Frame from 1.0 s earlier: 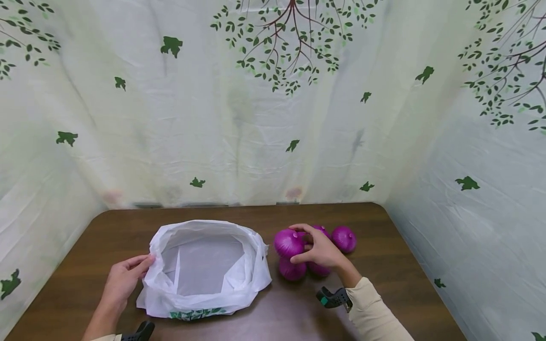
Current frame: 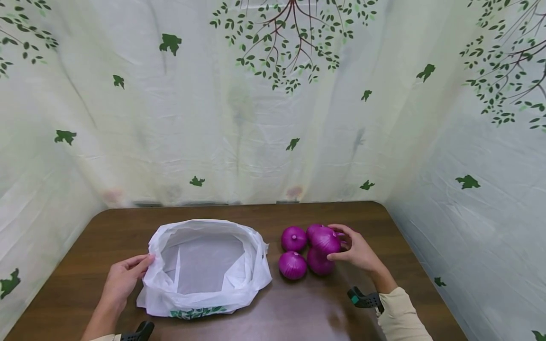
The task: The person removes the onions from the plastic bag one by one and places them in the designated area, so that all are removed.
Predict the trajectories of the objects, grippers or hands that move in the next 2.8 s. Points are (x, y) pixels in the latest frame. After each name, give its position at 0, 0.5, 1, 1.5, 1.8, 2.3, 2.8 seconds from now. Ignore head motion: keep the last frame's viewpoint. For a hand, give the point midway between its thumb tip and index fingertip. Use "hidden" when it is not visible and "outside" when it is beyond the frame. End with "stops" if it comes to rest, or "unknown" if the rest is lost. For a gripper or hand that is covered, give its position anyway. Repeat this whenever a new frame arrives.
purple onion: (326, 242) (340, 246) (347, 253) (348, 262) stops
right hand: (318, 242) (333, 246) (341, 253) (342, 260) stops

